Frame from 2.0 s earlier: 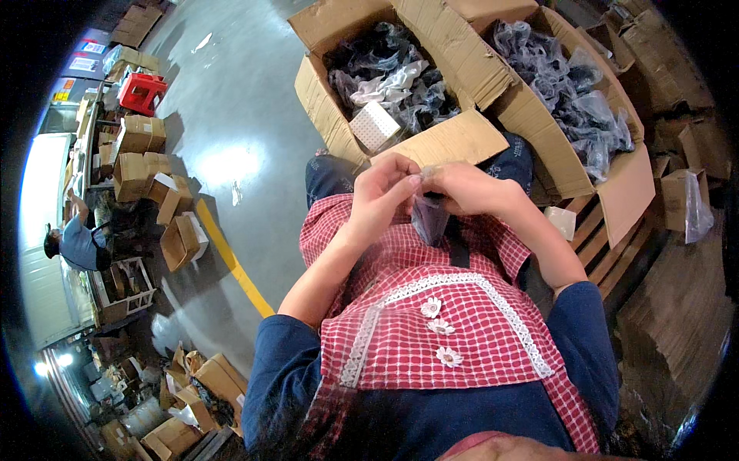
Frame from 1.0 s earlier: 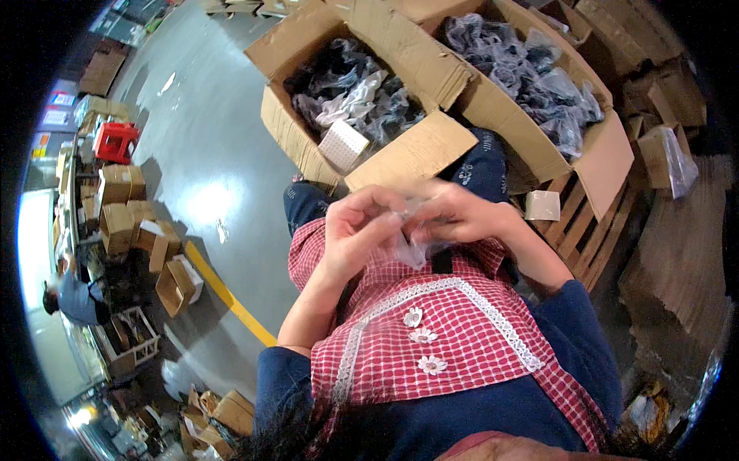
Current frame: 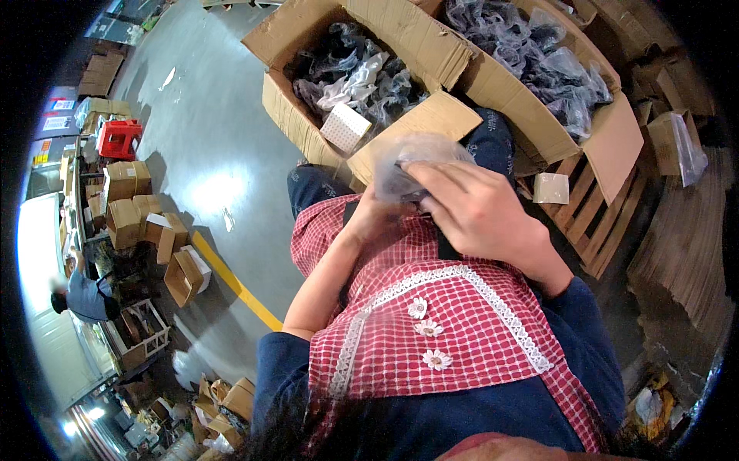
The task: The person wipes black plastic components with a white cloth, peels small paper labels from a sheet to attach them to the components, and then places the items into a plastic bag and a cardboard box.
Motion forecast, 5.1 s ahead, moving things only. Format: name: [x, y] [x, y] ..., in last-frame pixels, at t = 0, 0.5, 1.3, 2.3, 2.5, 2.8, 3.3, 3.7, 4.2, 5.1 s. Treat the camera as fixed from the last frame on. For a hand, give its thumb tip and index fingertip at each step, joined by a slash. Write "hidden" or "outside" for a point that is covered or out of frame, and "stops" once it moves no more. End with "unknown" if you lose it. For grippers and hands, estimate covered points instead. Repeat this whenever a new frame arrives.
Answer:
clear plastic bag with black parts: [416, 173] [393, 194] [415, 187] [403, 161] [412, 147] [456, 138] [557, 68] [473, 7] [442, 25] hidden
sheet of small paper labels: [345, 128] [345, 128] [345, 128] [345, 128] [345, 128] [345, 128] [345, 128] [345, 128] [345, 128] [281, 108]
left hand: [411, 206]/[412, 175] [416, 202]/[413, 164] [411, 195]/[418, 176] [399, 199]/[399, 165] [411, 174]/[397, 123] [471, 223]/[475, 160] [468, 192]/[475, 173] [464, 191]/[460, 174] [419, 156]/[420, 146] [275, 128]/[275, 127]
right hand: [432, 205]/[422, 188] [415, 207]/[404, 189] [423, 164]/[436, 141] [404, 215]/[398, 172] [405, 191]/[404, 160] [460, 131]/[448, 131] [556, 68]/[557, 57] [468, 12]/[473, 10] [455, 33]/[451, 24] [393, 128]/[392, 113]

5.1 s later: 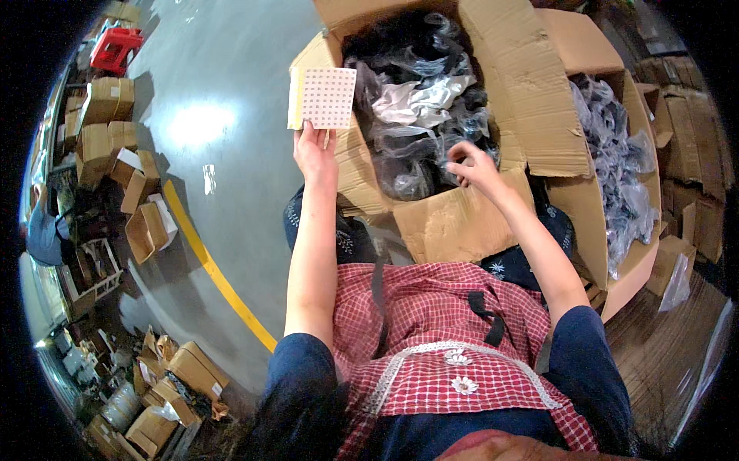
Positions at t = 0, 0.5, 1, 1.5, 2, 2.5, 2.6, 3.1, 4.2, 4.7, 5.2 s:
sheet of small paper labels: [323, 98] [290, 108] [418, 126] stops
clear plastic bag: [406, 143] [413, 143] [482, 145] [426, 148] [459, 162] [453, 162] [455, 160] [403, 147] [433, 172] stops
black plastic component: hidden hidden [489, 168] [435, 164] [457, 169] [460, 177] [467, 174] [507, 163] [373, 144] [375, 148] [418, 190]
left hand: [307, 122]/[305, 116] [283, 134]/[287, 128] [409, 156]/[385, 125] [410, 166]/[431, 138] [442, 172]/[445, 157] [415, 152]/[410, 148] [407, 144]/[411, 149] [396, 149]/[388, 132] [389, 145]/[377, 134] [363, 150]/[363, 134] [436, 188]/[422, 180]
right hand: [449, 178]/[452, 157] [449, 149]/[443, 142] [513, 177]/[511, 165] [488, 191]/[473, 171] [442, 175]/[448, 152] [476, 182]/[469, 157] [483, 177]/[476, 154] [522, 156]/[521, 146] [469, 91]/[468, 72] [473, 49]/[482, 43] [492, 177]/[484, 162]

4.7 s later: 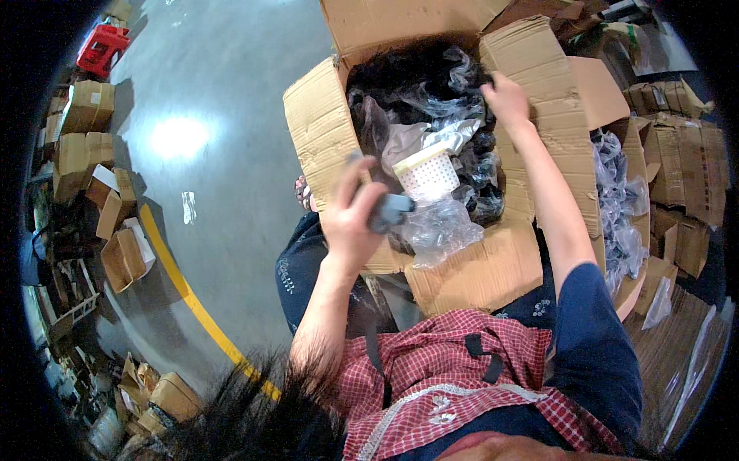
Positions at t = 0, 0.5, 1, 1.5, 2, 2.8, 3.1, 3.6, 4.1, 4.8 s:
white cloth: [430, 138] [430, 138] [430, 138] [430, 138] [449, 136] [427, 232] [481, 251] [551, 235] [466, 283] [493, 239]
clear plastic bag: [441, 230] [441, 230] [441, 230] [473, 166] [532, 207] stops
black plastic component: [388, 207] [431, 253] [382, 248] [362, 231] [353, 233] [413, 265] [429, 284] [412, 258] [424, 285] [422, 283]
black plastic component: hidden [499, 232] [424, 219] [394, 222] [375, 188] hidden hidden [444, 215] [462, 238] [483, 268]
left hand: [373, 207]/[377, 192] [450, 252]/[434, 240] [404, 243]/[402, 238] [364, 218]/[377, 215] [368, 223]/[366, 214] [423, 245]/[426, 229] [450, 259]/[454, 240] [426, 246]/[416, 236] [419, 280]/[425, 261] [443, 262]/[439, 252]
right hand: [486, 86]/[495, 80] [502, 234]/[495, 218] [451, 214]/[469, 176] [486, 186]/[494, 175] [399, 146]/[391, 132] [424, 232]/[420, 203] [467, 249]/[453, 234] [569, 228]/[582, 219] [480, 273]/[469, 235] [502, 237]/[496, 211]

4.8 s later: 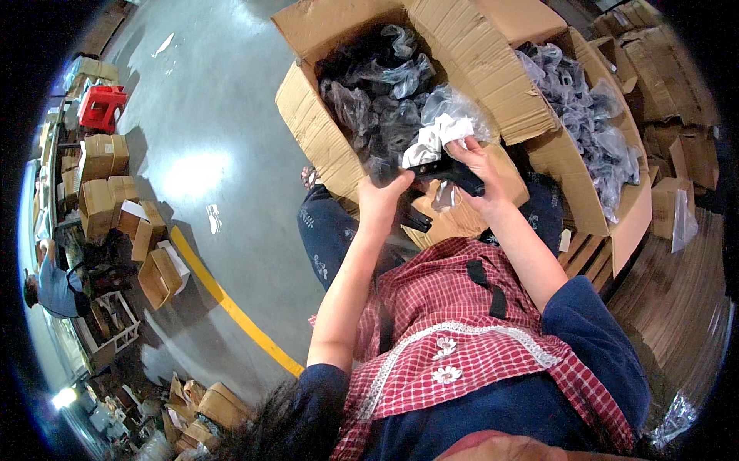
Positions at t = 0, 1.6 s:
white cloth: [436, 138] [464, 173]
black plastic component: [398, 198] [424, 200]
left hand: [409, 175]/[406, 171] [430, 195]/[417, 189]
right hand: [451, 141]/[445, 127] [443, 202]/[431, 198]

